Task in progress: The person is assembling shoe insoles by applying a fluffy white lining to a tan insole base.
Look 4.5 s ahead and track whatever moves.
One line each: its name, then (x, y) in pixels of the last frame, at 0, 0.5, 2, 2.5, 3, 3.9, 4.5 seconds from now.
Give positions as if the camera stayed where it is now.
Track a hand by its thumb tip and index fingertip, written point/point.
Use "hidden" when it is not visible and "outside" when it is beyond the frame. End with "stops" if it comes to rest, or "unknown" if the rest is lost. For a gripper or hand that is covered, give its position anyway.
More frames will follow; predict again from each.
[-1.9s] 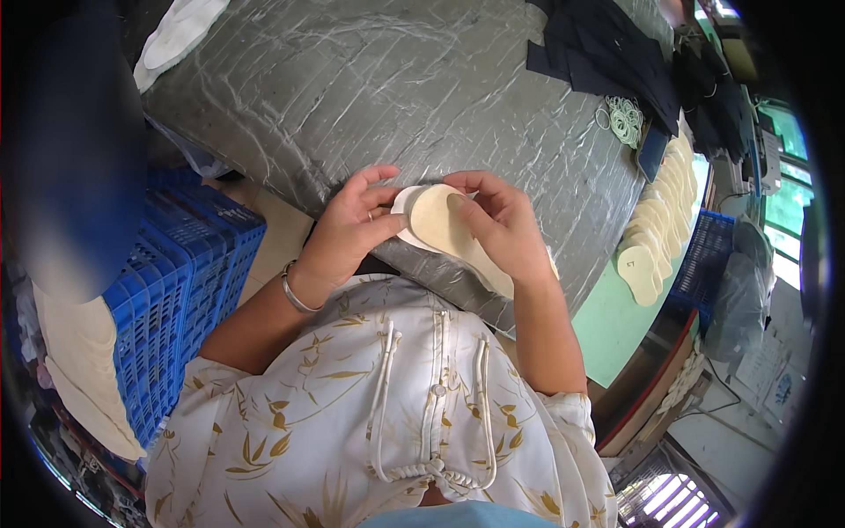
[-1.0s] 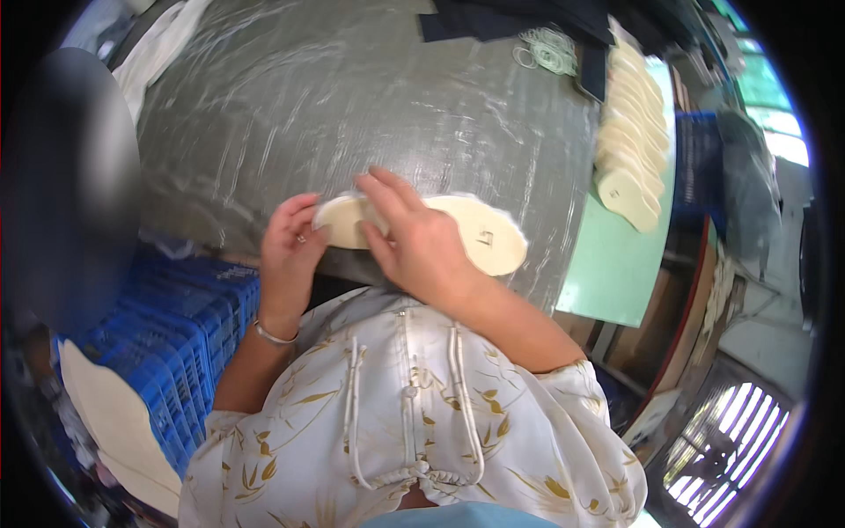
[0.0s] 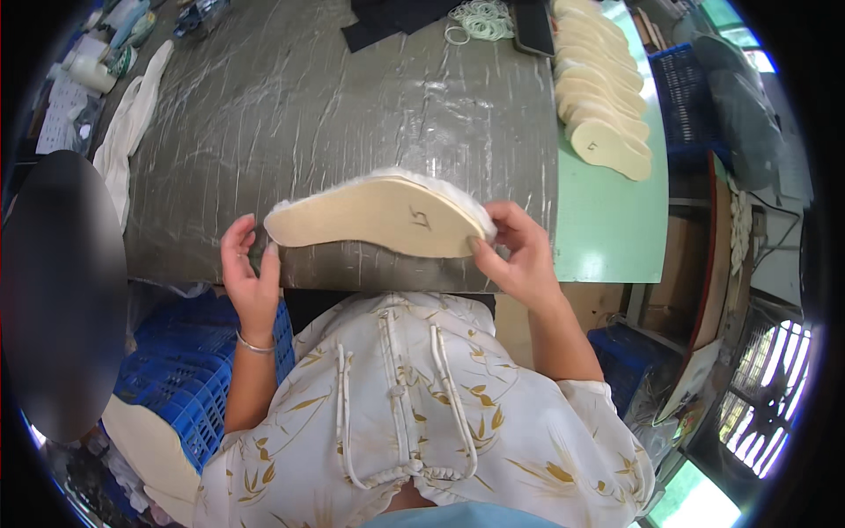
tan insole base: (383, 219) (323, 168) (249, 128) (289, 162) (324, 173) (331, 185) (338, 176)
fluffy white insole lining: (393, 174) (344, 169) (272, 346) (287, 308) (329, 259) (339, 267) (330, 268)
left hand: (270, 249)/(248, 219) (318, 216)/(311, 158) (191, 50)/(211, 60) (243, 121)/(249, 96) (302, 181)/(331, 158) (318, 216)/(347, 170) (301, 202)/(329, 169)
right hand: (472, 243)/(473, 221) (371, 157)/(350, 122) (375, 386)/(354, 378) (405, 275)/(365, 275) (409, 199)/(364, 190) (409, 206)/(341, 193) (399, 219)/(375, 199)

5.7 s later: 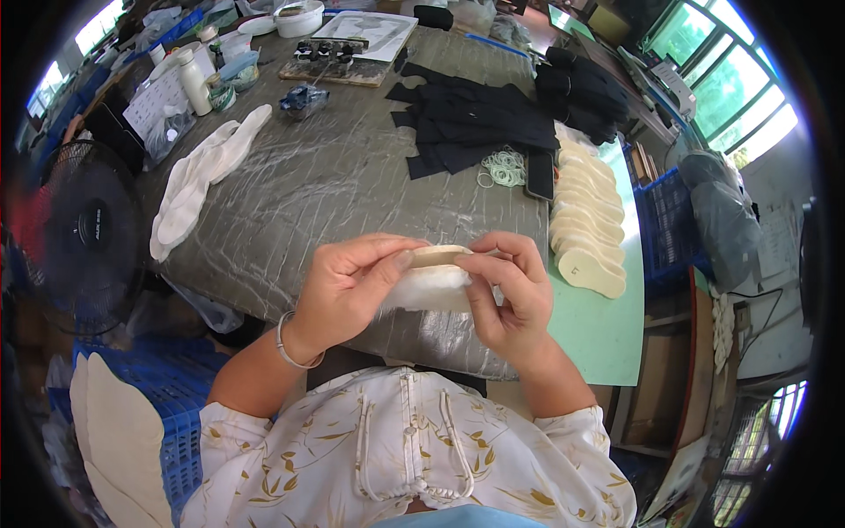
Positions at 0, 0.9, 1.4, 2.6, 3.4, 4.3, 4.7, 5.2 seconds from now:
tan insole base: (433, 255) (408, 251) (394, 257) (414, 209) (430, 272) (431, 284) (463, 280) (450, 249)
fluffy white insole lining: (429, 288) (405, 278) (378, 279) (411, 238) (434, 284) (438, 300) (466, 294) (449, 272)
left hand: (405, 260)/(423, 249) (367, 260)/(384, 246) (339, 265)/(354, 247) (376, 210)/(383, 170) (416, 298)/(414, 266) (431, 317)/(418, 263) (443, 303)/(446, 272) (421, 271)/(425, 255)
right hand: (468, 274)/(462, 261) (449, 284)/(459, 252) (421, 293)/(425, 286) (466, 219)/(454, 203) (514, 271)/(512, 260) (513, 285)/(513, 273) (501, 285)/(493, 270) (489, 261)/(484, 238)

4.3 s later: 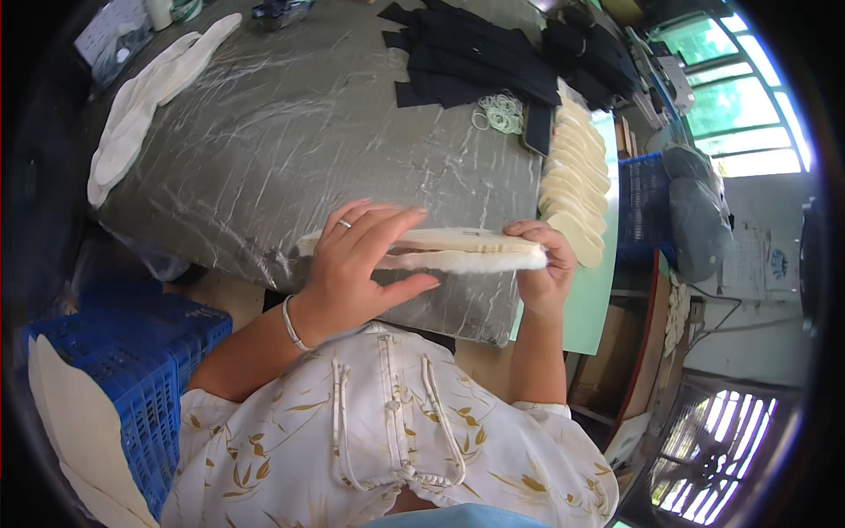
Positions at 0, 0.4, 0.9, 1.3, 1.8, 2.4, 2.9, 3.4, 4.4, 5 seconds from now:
tan insole base: (429, 240) (475, 244) (462, 204) (357, 144) (366, 147) (349, 122) (338, 136) (341, 140) (348, 143) (349, 133)
fluffy white insole lining: (436, 261) (477, 263) (457, 232) (330, 159) (349, 163) (330, 140) (323, 154) (330, 164) (336, 161) (335, 157)
left hand: (427, 282)/(422, 217) (449, 270)/(460, 235) (423, 226)/(430, 207) (287, 114)/(306, 82) (282, 110)/(314, 102) (268, 106)/(299, 95) (263, 126)/(283, 104) (275, 138)/(288, 110) (312, 158)/(326, 144) (282, 136)/(313, 120)
right hand: (520, 252)/(523, 239) (515, 255)/(509, 237) (507, 226)/(504, 196) (435, 214)/(432, 162) (406, 231)/(451, 191) (405, 233)/(428, 218) (416, 220)/(431, 222) (418, 220)/(447, 193) (400, 196)/(405, 180) (404, 203)/(402, 187)

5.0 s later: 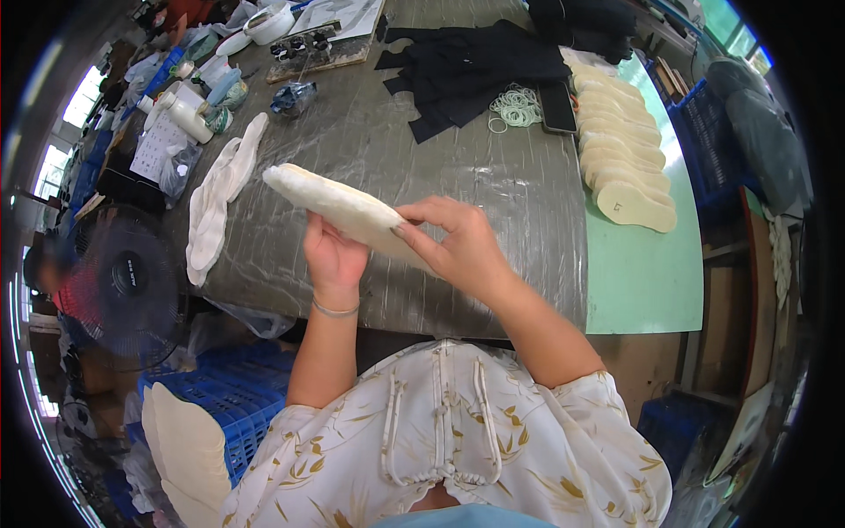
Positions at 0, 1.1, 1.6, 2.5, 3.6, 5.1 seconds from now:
tan insole base: (350, 190) (344, 205) (345, 205) hidden (405, 245) (401, 269)
fluffy white insole lining: (346, 211) (338, 218) (341, 220) (386, 207) (420, 229) (413, 280)
left hand: (310, 207)/(326, 188) (292, 205)/(303, 191) (288, 211)/(299, 199) (314, 195)/(329, 175) (404, 245)/(417, 199) (405, 286)/(396, 272)
right hand: (403, 230)/(400, 218) (429, 268)/(441, 253) (435, 256)/(440, 253) (460, 238)/(450, 223) (473, 235)/(467, 211) (442, 274)/(436, 266)

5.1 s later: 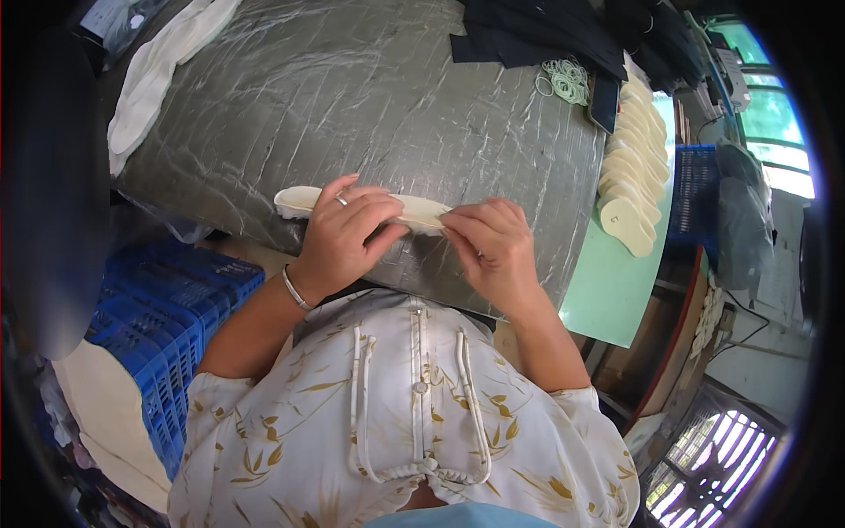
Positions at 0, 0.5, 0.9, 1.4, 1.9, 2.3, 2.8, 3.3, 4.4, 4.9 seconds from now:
tan insole base: (403, 210) (400, 216) (389, 217) (408, 205) (422, 193) (418, 201) (388, 191) (414, 188) (407, 199) (426, 214)
fluffy white insole lining: (415, 228) (404, 235) (388, 230) (406, 218) (420, 207) (424, 228) (450, 247) (463, 246) (404, 216) (423, 232)
left hand: (398, 230)/(398, 212) (378, 245)/(378, 233) (350, 235)/(336, 199) (336, 216)/(321, 165) (350, 205)/(350, 163) (332, 206)/(328, 199) (372, 202)/(373, 208) (390, 208)/(397, 205) (339, 198)/(342, 164) (395, 224)/(402, 215)
right hand: (453, 233)/(452, 222) (480, 244)/(479, 233) (492, 244)/(492, 233) (505, 241)/(503, 231) (519, 236)/(519, 229) (509, 260)/(510, 248) (415, 204)/(415, 187) (435, 179)/(440, 178) (472, 243)/(470, 226) (456, 254)/(461, 232)

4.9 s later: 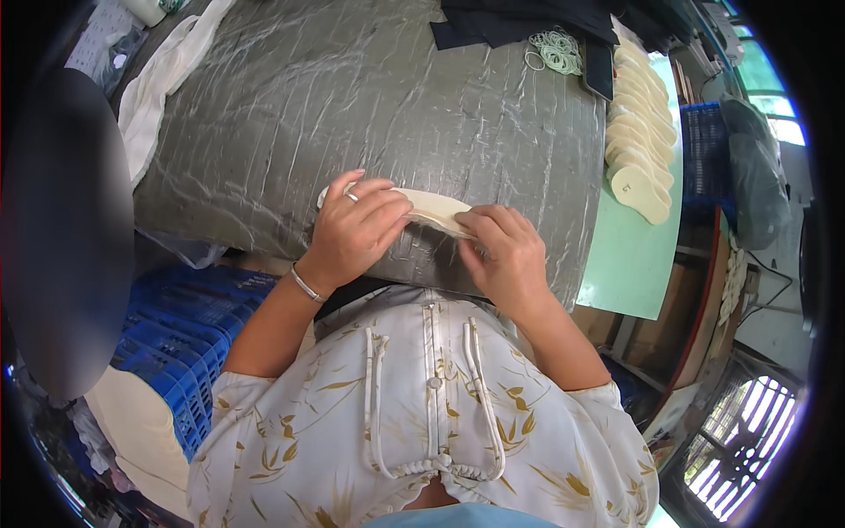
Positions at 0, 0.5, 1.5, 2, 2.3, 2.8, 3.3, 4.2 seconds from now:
tan insole base: (429, 206) (421, 197) (399, 194) (385, 176) (407, 138) (458, 127) (474, 162) (441, 166)
fluffy white insole lining: (429, 224) (420, 212) (388, 204) (384, 207) (450, 102) (442, 152) (478, 131) (490, 114)
left hand: (400, 220)/(405, 210) (394, 213)/(392, 176) (368, 213)/(362, 182) (355, 191)/(361, 168) (366, 200)/(390, 182) (430, 171)/(444, 178) (506, 239)/(496, 235) (473, 142)/(465, 140)
right hand: (465, 242)/(467, 219) (459, 220)/(453, 204) (420, 198)/(412, 189) (420, 191)/(396, 172) (475, 193)/(482, 153) (511, 196)/(500, 194) (543, 188)/(527, 176) (591, 76)/(589, 61)

